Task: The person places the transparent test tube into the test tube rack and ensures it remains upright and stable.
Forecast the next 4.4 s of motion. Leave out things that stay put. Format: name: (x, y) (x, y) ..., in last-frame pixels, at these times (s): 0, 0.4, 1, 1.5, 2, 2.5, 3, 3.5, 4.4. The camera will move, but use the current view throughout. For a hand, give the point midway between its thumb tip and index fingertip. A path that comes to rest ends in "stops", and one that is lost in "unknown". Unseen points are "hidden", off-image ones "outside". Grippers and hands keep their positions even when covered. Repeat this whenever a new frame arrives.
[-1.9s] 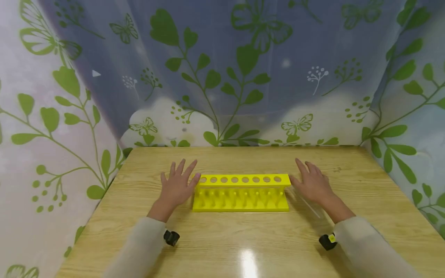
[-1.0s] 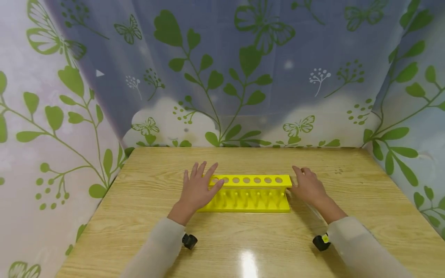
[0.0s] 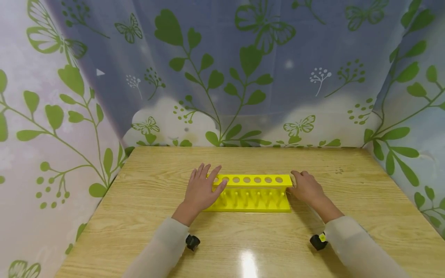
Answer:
transparent test tube: (307, 202) (307, 202) (307, 202) (307, 202) (305, 200) (305, 199) (304, 195) (296, 179) (298, 162)
right hand: (286, 178) (287, 180) (288, 180) (288, 181) (288, 184) (289, 186) (289, 182) (289, 175) (290, 158)

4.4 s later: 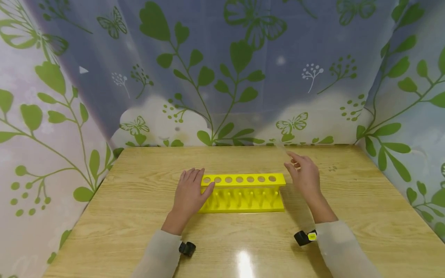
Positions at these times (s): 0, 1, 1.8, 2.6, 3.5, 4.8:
transparent test tube: (291, 160) (294, 155) (291, 150) stops
right hand: (283, 156) (288, 147) stops

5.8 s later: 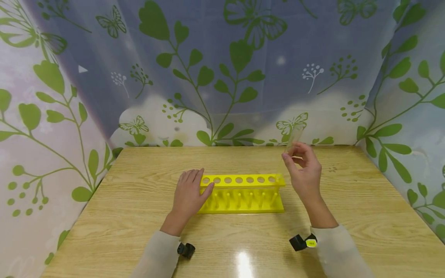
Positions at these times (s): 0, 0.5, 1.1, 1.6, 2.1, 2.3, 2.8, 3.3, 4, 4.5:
transparent test tube: (288, 152) (286, 153) (284, 153) (281, 153) (280, 154) (280, 154) (279, 155) (278, 155) (277, 157) (276, 158)
right hand: (284, 150) (283, 150) (280, 151) (278, 151) (276, 152) (276, 152) (275, 152) (274, 153) stops

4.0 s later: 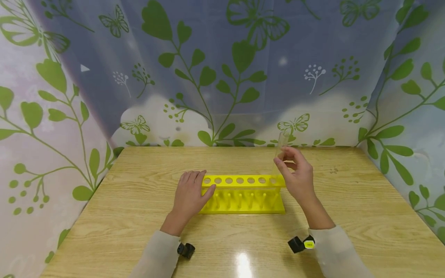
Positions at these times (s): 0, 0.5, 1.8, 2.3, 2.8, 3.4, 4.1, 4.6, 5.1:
transparent test tube: (279, 158) (277, 159) (279, 161) (279, 161) (279, 162) (278, 163) (277, 165) stops

